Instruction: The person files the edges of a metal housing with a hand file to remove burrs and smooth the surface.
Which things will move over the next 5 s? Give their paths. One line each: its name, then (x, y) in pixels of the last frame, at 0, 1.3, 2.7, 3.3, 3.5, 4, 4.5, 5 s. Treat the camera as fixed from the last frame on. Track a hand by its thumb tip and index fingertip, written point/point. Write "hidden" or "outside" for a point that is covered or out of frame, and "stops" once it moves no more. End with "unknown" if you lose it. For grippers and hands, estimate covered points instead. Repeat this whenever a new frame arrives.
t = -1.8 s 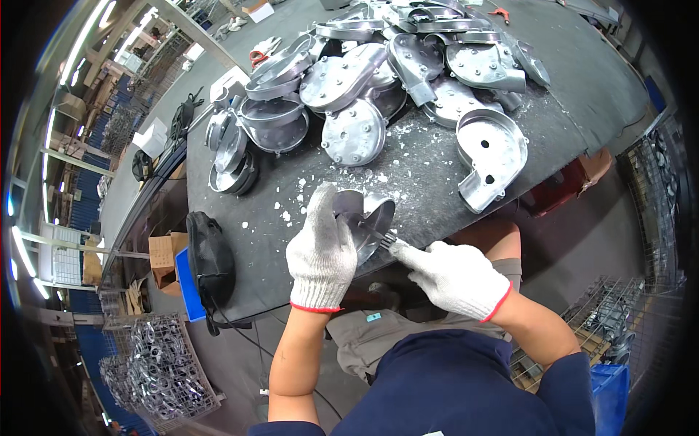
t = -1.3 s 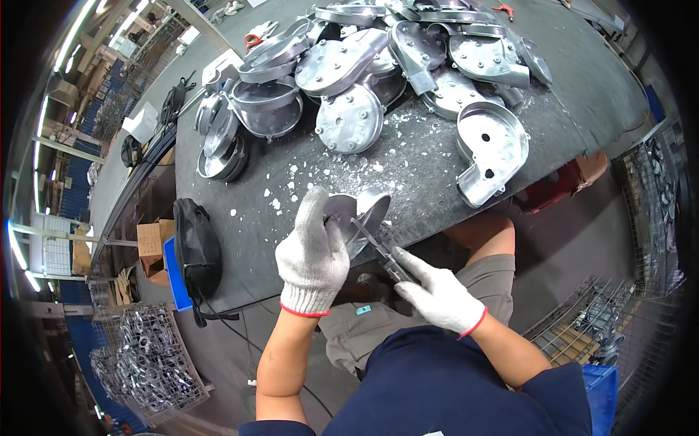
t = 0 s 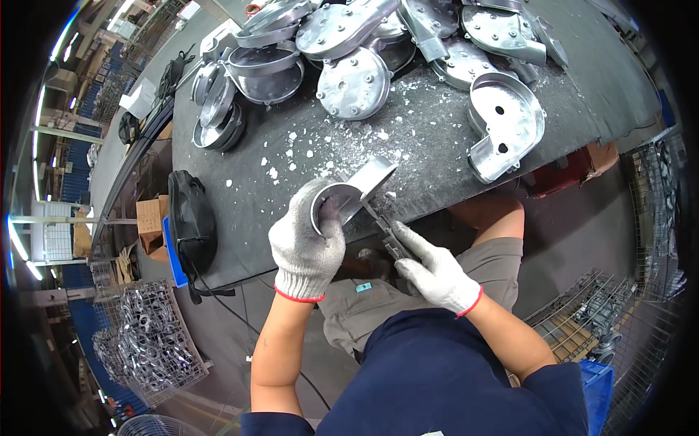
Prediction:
silver cast metal housing: (352, 193) (354, 191) (323, 169) stops
hand file with dark handle: (390, 237) (386, 224) (370, 240) (344, 237) (342, 237) (348, 238) stops
left hand: (329, 201)/(323, 183) (333, 196)/(327, 180) (284, 143)/(292, 134) (234, 142)/(277, 146) (236, 148)/(274, 151) (233, 149)/(277, 149) (240, 159)/(276, 153) (236, 161)/(277, 159)
right hand: (397, 257)/(391, 222) (407, 259)/(398, 223) (390, 285)/(384, 234) (365, 272)/(355, 231) (365, 272)/(353, 232) (371, 276)/(361, 231) (381, 278)/(363, 242) (373, 277)/(357, 237)

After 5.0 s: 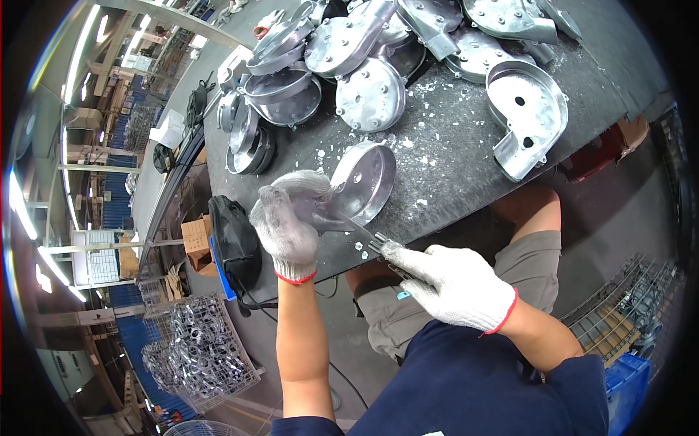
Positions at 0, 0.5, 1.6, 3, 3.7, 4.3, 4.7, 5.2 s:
hand file with dark handle: (381, 244) (369, 252) (369, 248) (368, 246) (376, 242) (370, 247) (377, 237) (372, 254)
left hand: (265, 189)/(307, 179) (245, 195)/(286, 181) (265, 194)/(280, 181) (273, 198)/(267, 184) (290, 196)/(315, 179) (293, 207)/(315, 187) (302, 210)/(317, 183) (292, 216)/(327, 197)
right hand: (409, 286)/(391, 248) (400, 287)/(381, 253) (399, 283)/(379, 247) (394, 281)/(376, 242) (401, 275)/(385, 233) (400, 266)/(376, 241) (404, 280)/(384, 240) (397, 275)/(382, 238)

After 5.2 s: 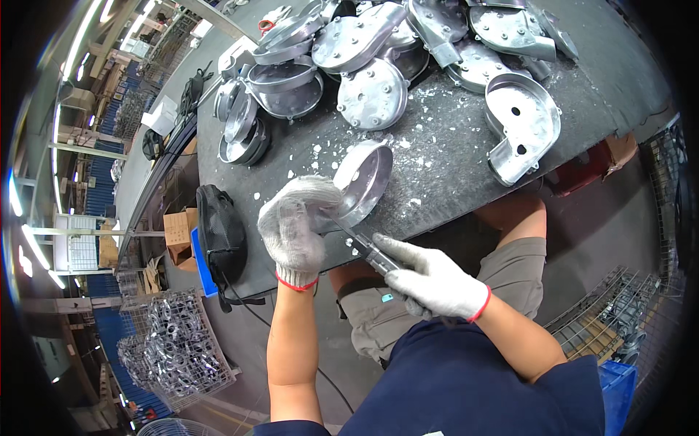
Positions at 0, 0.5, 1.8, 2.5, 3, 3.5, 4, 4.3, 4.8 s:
silver cast metal housing: (357, 184) (362, 183) (347, 193) (377, 188) (338, 240) (340, 253) stops
hand file with dark handle: (366, 249) (375, 219) (430, 242) (415, 233) (392, 257) stops
left hand: (292, 202)/(326, 187) (308, 183)/(338, 179) (320, 193)/(317, 158) (366, 193)/(367, 159) (316, 255)/(306, 236) (314, 276)/(308, 254) (321, 271)/(307, 254) (321, 273)/(307, 255) (321, 274)/(312, 252)
right hand: (391, 271)/(376, 234) (416, 258)/(388, 221) (445, 292)/(439, 239) (446, 272)/(422, 239) (418, 290)/(406, 255) (419, 296)/(408, 269) (424, 290)/(411, 252) (423, 284)/(411, 253) (422, 279)/(408, 253)

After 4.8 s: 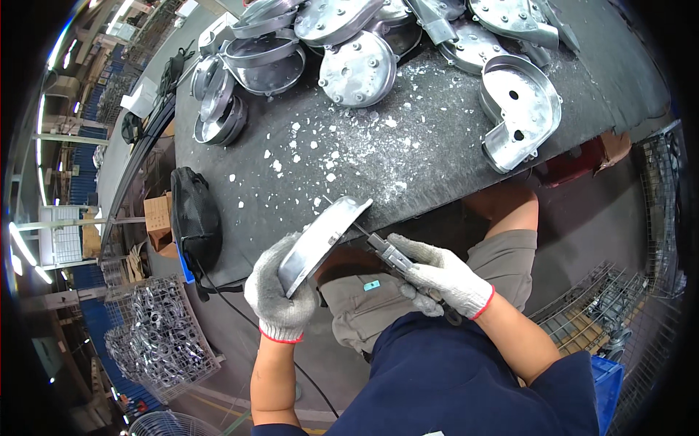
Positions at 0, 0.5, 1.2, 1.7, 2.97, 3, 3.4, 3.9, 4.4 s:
silver cast metal housing: (321, 242) (323, 243) (303, 222) (370, 242) (316, 224) (316, 224) (330, 241) (308, 204) (313, 203)
hand file with dark handle: (378, 244) (383, 242) (396, 251) (424, 244) (387, 236) (385, 236) (395, 235) (405, 246) (401, 242)
left hand: (297, 263)/(287, 239) (302, 260)/(289, 240) (286, 245)/(276, 223) (366, 282)/(375, 265) (291, 242)/(274, 231) (292, 243)/(275, 231) (301, 252)/(289, 236) (280, 221)/(263, 197) (282, 219)/(267, 188)
right hand: (406, 269)/(392, 240) (407, 270)/(393, 239) (424, 287)/(410, 248) (439, 287)/(433, 235) (408, 283)/(402, 225) (410, 281)/(402, 227) (418, 273)/(405, 224) (423, 291)/(419, 239) (425, 282)/(415, 236)

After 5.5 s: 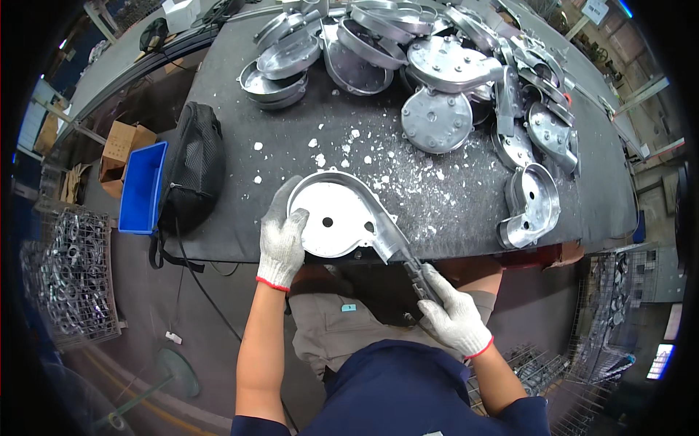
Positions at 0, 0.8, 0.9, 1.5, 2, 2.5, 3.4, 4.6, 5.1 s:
silver cast metal housing: (340, 217) (342, 220) (343, 219) (343, 219) (343, 222) (345, 226) (344, 235) (345, 238) (340, 227)
hand file with dark handle: (413, 268) (401, 267) (403, 263) (385, 245) (374, 241) (362, 244) (369, 265) (402, 277) (469, 275)
left hand: (302, 212)/(299, 181) (305, 212)/(301, 183) (306, 210)/(302, 182) (309, 205)/(307, 185) (302, 204)/(310, 189) (298, 203)/(313, 192) (302, 208)/(318, 196) (306, 209)/(314, 193) (322, 268)/(319, 238)
right hand: (421, 304)/(425, 266) (415, 297)/(418, 263) (413, 289)/(416, 257) (406, 277)/(408, 245) (393, 270)/(392, 242) (386, 277)/(381, 241) (398, 291)/(380, 260) (440, 300)/(418, 271) (456, 331)/(458, 288)

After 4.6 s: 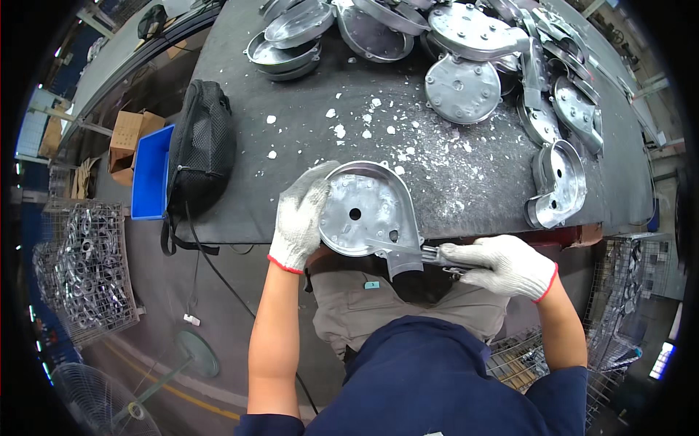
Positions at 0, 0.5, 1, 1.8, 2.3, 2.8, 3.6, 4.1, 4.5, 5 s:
silver cast metal housing: (368, 214) (364, 201) (415, 182) (412, 189) (418, 196) (419, 194) (419, 198) (419, 197) (395, 209) (406, 208)
hand file with dark handle: (429, 255) (497, 254) (460, 242) (442, 230) (453, 237) (470, 222) (441, 228) (441, 243) (456, 238) (441, 258)
left hand: (326, 183)/(334, 166) (344, 246)/(341, 214) (407, 208)/(399, 161) (399, 217)/(396, 173) (400, 222)/(401, 181) (399, 222)/(401, 183) (403, 223)/(403, 186) (401, 223)/(401, 185) (380, 235)/(359, 214) (394, 230)/(368, 226)
right hand: (468, 281)/(446, 250) (483, 313)/(485, 267) (448, 292)/(477, 234) (447, 280)/(452, 237) (449, 277)/(457, 233) (467, 268)/(478, 227) (447, 275)/(452, 228) (452, 276)/(442, 238) (458, 298)/(469, 237) (451, 307)/(459, 253)

